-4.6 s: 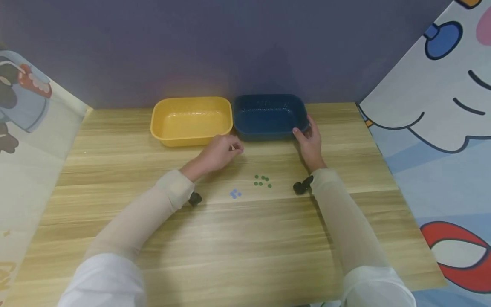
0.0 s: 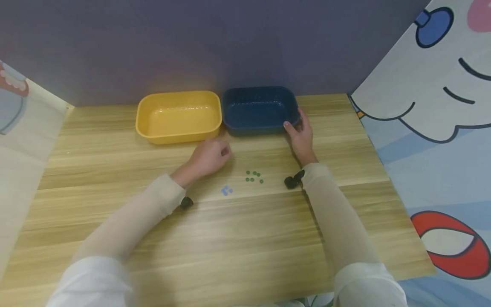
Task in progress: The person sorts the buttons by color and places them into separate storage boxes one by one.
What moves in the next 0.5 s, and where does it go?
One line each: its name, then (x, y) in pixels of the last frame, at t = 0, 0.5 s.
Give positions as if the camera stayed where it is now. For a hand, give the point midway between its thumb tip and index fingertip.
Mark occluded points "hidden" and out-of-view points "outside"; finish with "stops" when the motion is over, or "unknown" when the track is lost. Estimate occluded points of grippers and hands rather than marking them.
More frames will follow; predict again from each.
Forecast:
left hand: (231, 154) (224, 174)

